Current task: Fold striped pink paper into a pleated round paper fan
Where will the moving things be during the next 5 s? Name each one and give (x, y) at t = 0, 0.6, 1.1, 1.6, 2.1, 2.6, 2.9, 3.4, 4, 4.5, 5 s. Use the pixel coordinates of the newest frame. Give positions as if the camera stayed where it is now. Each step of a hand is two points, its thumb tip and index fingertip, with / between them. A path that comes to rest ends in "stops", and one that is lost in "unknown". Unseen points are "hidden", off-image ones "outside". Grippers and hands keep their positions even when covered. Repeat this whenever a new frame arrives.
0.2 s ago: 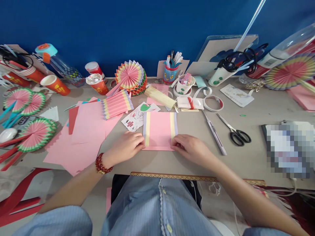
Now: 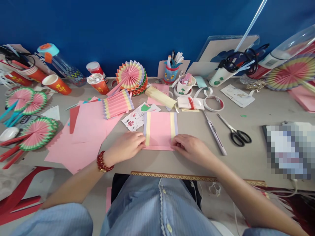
left hand: (145, 144)/(141, 147) (145, 144)/(142, 147) (146, 144)/(141, 147) (145, 144)/(142, 147) (145, 146)/(147, 146) (136, 150)/(153, 148) (133, 153)/(148, 148) (137, 155)/(148, 148) (136, 155)/(145, 149) (138, 158)/(141, 149) (150, 144)/(161, 131)
right hand: (175, 145)/(177, 148) (175, 145)/(177, 149) (178, 146)/(179, 150) (177, 146)/(179, 151) (179, 146)/(168, 147) (177, 147)/(167, 147) (177, 147)/(167, 147) (198, 156)/(181, 149) (192, 151)/(181, 144) (165, 151)/(166, 153) (172, 156)/(165, 151)

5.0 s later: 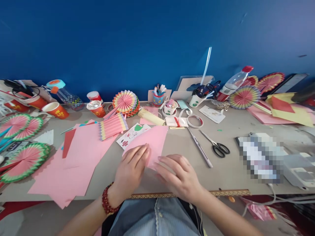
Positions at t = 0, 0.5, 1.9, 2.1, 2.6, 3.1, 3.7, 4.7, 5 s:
pink paper sheet with striped edges: (149, 146) (161, 154) (154, 152) (154, 152) stops
left hand: (143, 161)/(152, 148) (143, 162)/(152, 157) (143, 184)/(144, 163) (141, 173)/(147, 171) (150, 173)/(154, 169) (143, 167)/(143, 169) (143, 163)/(141, 166) stops
right hand: (163, 172)/(156, 167) (185, 176)/(174, 173) (176, 171)/(170, 169) (174, 171)/(169, 170) (171, 172)/(168, 173) (171, 168)/(169, 168) (169, 162)/(169, 165) (172, 162)/(170, 164) (174, 162)/(173, 167)

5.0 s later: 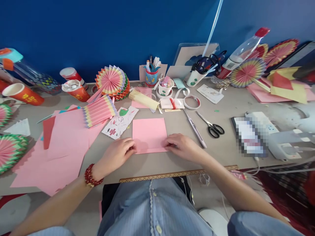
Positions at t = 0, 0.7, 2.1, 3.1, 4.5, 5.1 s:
left hand: (137, 148)/(134, 152) (136, 148)/(134, 152) (132, 149)/(136, 149) (130, 153)/(139, 150) (130, 156)/(141, 153) (145, 188)/(150, 152)
right hand: (169, 145)/(167, 150) (168, 146)/(167, 151) (168, 146)/(166, 150) (165, 146)/(166, 149) (167, 150)/(156, 151) (169, 152)/(158, 150)

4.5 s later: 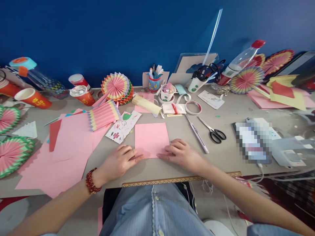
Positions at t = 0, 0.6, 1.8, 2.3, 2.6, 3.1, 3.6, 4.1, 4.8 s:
pink paper sheet with striped edges: (152, 140) (152, 139) (151, 142) (161, 150) (147, 140) (150, 142) (151, 140) stops
left hand: (133, 160)/(144, 157) (148, 193)/(153, 157) (135, 176)/(136, 161) (142, 160)/(152, 147) (145, 155)/(153, 146) (136, 159)/(140, 157) (137, 152)/(137, 155) (137, 146)/(136, 150) (137, 147)/(135, 151)
right hand: (170, 155)/(159, 155) (171, 157)/(160, 155) (159, 154)/(161, 157) (158, 167)/(155, 163) (164, 160)/(155, 159) (168, 158)/(163, 159) (164, 153)/(162, 154) (162, 149)/(163, 152) (163, 148)/(163, 151)

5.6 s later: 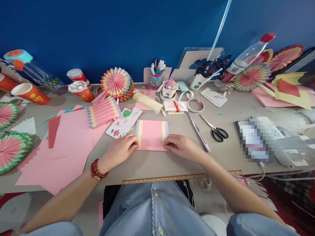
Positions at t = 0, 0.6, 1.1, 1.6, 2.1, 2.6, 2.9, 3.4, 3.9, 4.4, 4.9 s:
left hand: (138, 144)/(136, 147) (138, 144)/(136, 147) (138, 144)/(136, 147) (137, 145)/(136, 148) (136, 146)/(136, 145) (134, 149)/(143, 146) (136, 153)/(146, 147) (154, 182)/(159, 148) (143, 182)/(147, 149) (140, 179)/(142, 148) (134, 165)/(130, 142)
right hand: (169, 145)/(167, 149) (170, 146)/(168, 150) (169, 146)/(168, 150) (169, 146)/(167, 150) (167, 146)/(166, 148) (169, 146)/(165, 147) (170, 146)/(164, 149) (170, 154)/(162, 148) (182, 156)/(169, 149) (182, 158)/(169, 150) (158, 150)/(155, 151)

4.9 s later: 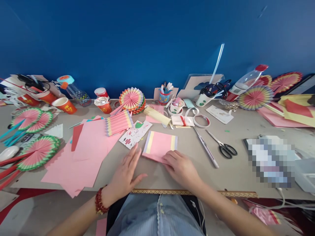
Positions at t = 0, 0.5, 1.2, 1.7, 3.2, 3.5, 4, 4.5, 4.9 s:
pink paper sheet with striped edges: (160, 146) (159, 155) (159, 151) (158, 150) (160, 148) stops
left hand: (144, 173)/(141, 151) (151, 162)/(159, 150) (144, 160)/(153, 154) (152, 165)/(154, 163) (147, 153)/(145, 156) stops
right hand: (166, 161)/(164, 162) (159, 174)/(156, 162) (179, 166)/(172, 166) (174, 167)/(170, 166) (173, 158)/(171, 159) (173, 157)/(172, 160) (173, 157)/(172, 160) (177, 158)/(173, 160) (177, 159)/(174, 161)

